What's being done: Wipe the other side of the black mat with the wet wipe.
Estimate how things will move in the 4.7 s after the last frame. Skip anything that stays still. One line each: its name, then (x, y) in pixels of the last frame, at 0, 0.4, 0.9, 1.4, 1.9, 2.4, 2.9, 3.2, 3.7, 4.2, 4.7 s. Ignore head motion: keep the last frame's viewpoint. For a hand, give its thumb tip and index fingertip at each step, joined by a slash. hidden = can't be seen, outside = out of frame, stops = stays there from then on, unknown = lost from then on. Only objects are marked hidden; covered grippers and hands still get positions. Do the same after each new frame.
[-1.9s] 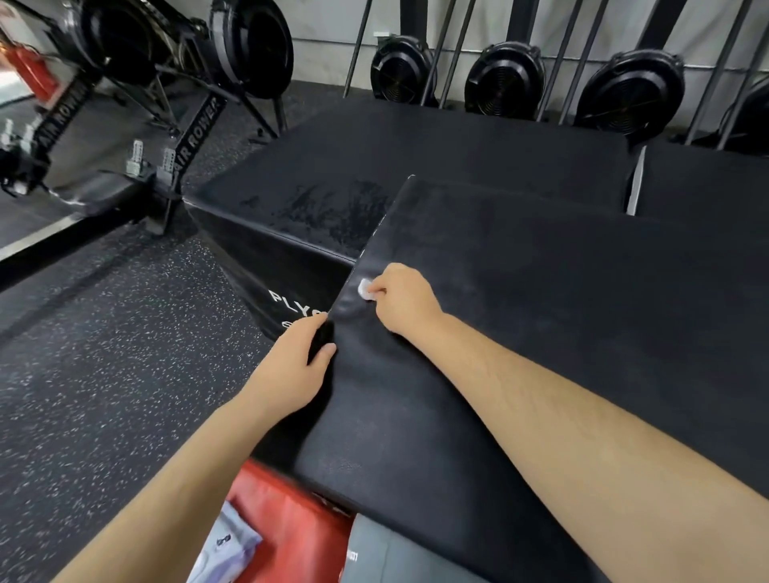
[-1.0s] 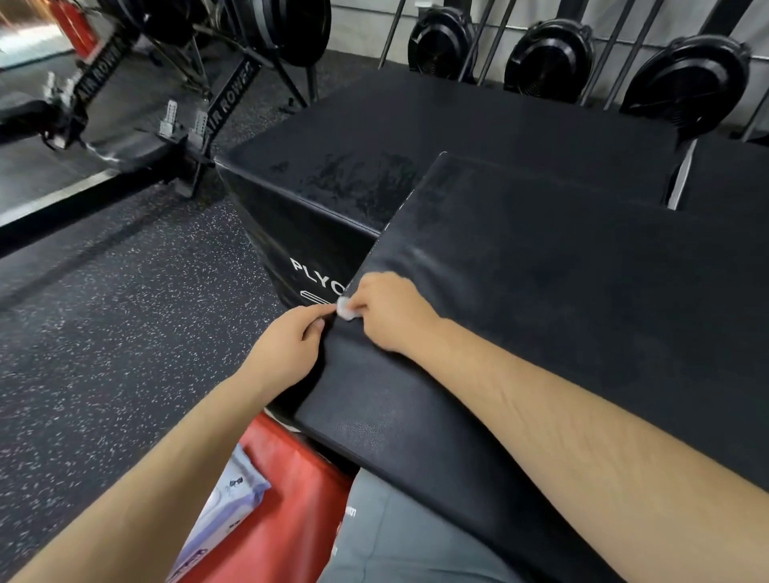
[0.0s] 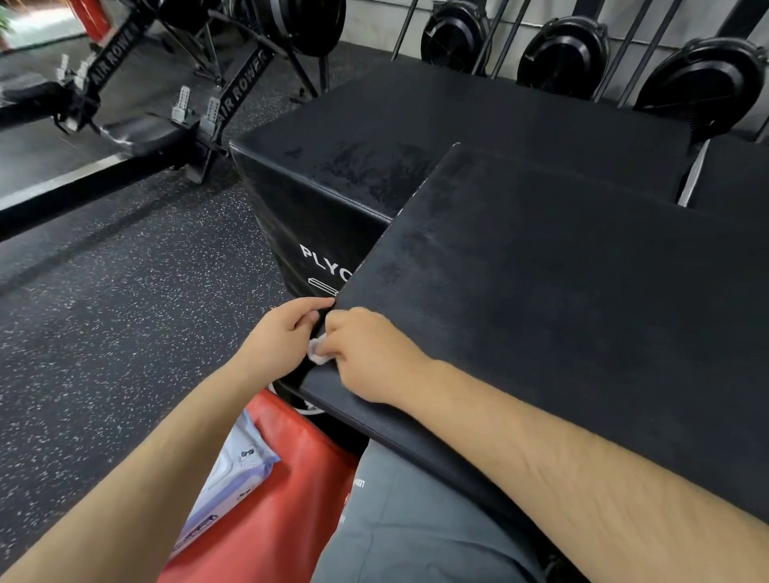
white wet wipe: (318, 350) (335, 341) (319, 356) (328, 367) (367, 400) (405, 438) (420, 442) (455, 420) (456, 342) (408, 352) (415, 289)
left hand: (310, 315)/(333, 302) (313, 316)/(330, 303) (312, 315)/(332, 301) (312, 313)/(330, 299) (310, 309)/(327, 295) (312, 309)/(325, 291) (358, 317)/(373, 308) (364, 314)/(377, 308) (368, 317)/(382, 311) (364, 322)/(380, 312) (348, 323)/(362, 312)
right hand: (340, 357)/(327, 373) (364, 343)/(353, 355) (333, 348)/(309, 353) (353, 360)/(330, 375) (391, 389)/(370, 409) (425, 424)/(405, 446) (447, 444)/(431, 464) (487, 427)/(465, 443) (471, 344)/(453, 347) (429, 364)/(424, 380) (433, 290)/(438, 305)

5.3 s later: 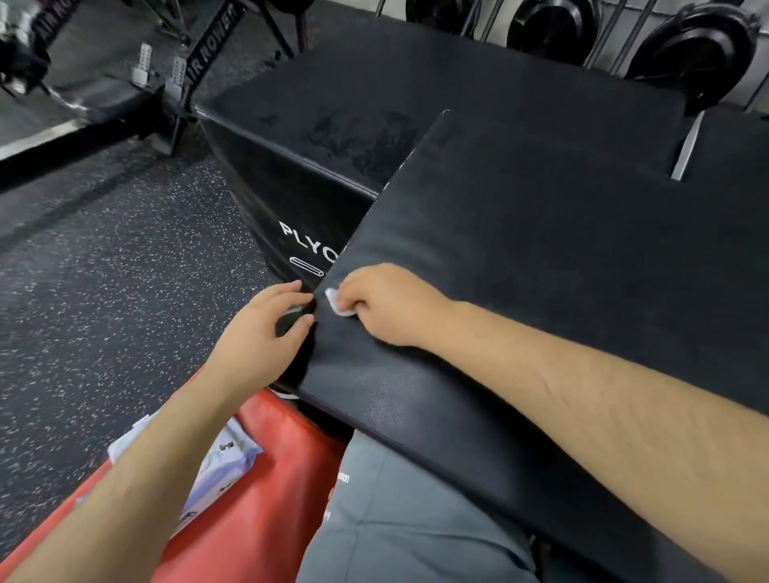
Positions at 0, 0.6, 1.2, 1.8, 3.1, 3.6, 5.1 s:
white wet wipe: (338, 302) (274, 384) (347, 259) (365, 229) (423, 178) (452, 171) (455, 133)
left hand: (309, 317)/(312, 298) (265, 328)/(296, 315) (283, 326)/(304, 308) (367, 268)/(379, 236) (406, 179)/(412, 186) (436, 168)/(442, 175) (443, 128)/(438, 144)
right hand: (351, 298)/(369, 316) (293, 383)/(286, 398) (368, 267)/(367, 270) (375, 242)/(376, 251) (482, 208)/(518, 181) stops

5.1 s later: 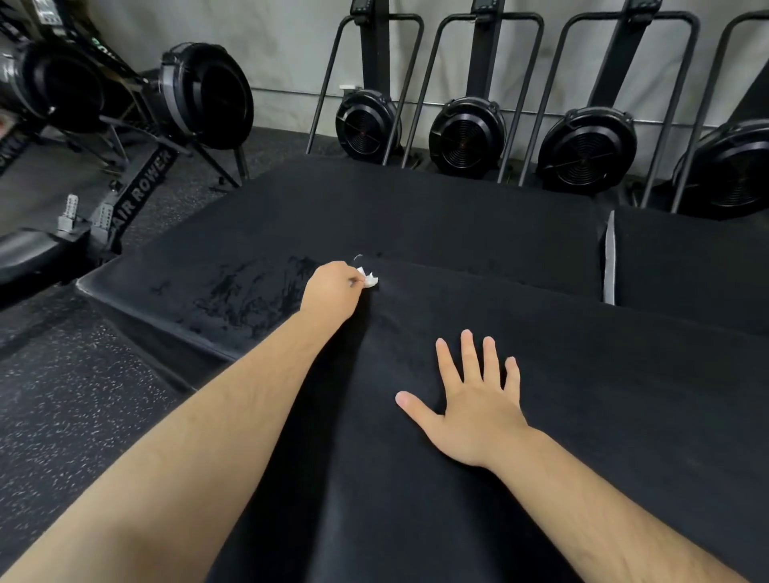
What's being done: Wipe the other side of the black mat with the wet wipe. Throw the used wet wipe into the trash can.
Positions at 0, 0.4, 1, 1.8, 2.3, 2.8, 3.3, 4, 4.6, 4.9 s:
white wet wipe: (368, 279) (376, 259) (391, 386) (365, 524) outside outside hidden hidden hidden hidden
black padded mat: (583, 439) (583, 439) (583, 439) (583, 439) (583, 439) (583, 439) (583, 439) (583, 439) (613, 417) (602, 410)
left hand: (353, 278)/(351, 293) (355, 259)/(362, 267) (375, 388)/(377, 403) (380, 552)/(376, 543) outside outside/(32, 578) outside outside outside outside
right hand: (403, 393)/(443, 338) (401, 389)/(442, 335) (421, 413)/(445, 358) outside/(356, 551) outside (79, 564)/(55, 548) outside/(159, 582) outside outside outside

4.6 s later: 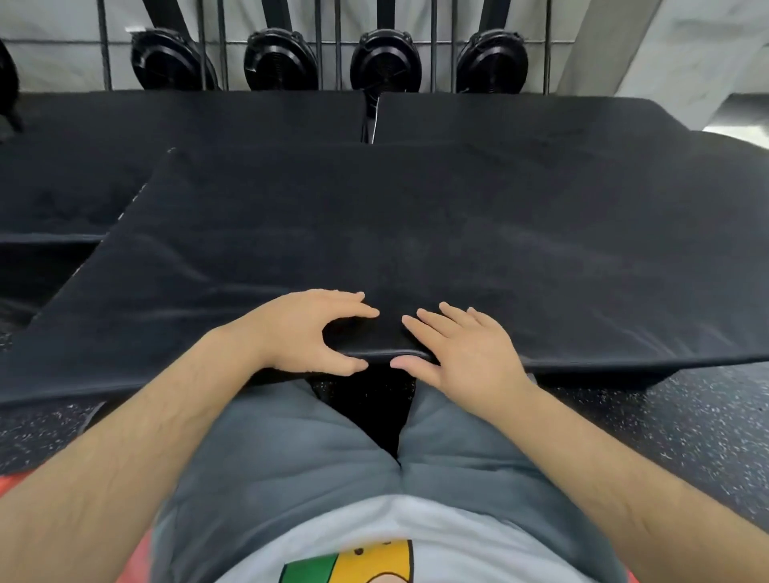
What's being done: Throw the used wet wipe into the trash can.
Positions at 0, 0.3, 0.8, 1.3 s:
black padded mat: (402, 234) (399, 235) (404, 219) (421, 178)
left hand: (363, 367)/(382, 308) (358, 371)/(383, 319) (334, 316)/(376, 272) (335, 247)/(371, 212)
right hand: (395, 362)/(412, 332) (440, 380)/(409, 327) (442, 323)/(406, 274) (449, 256)/(417, 219)

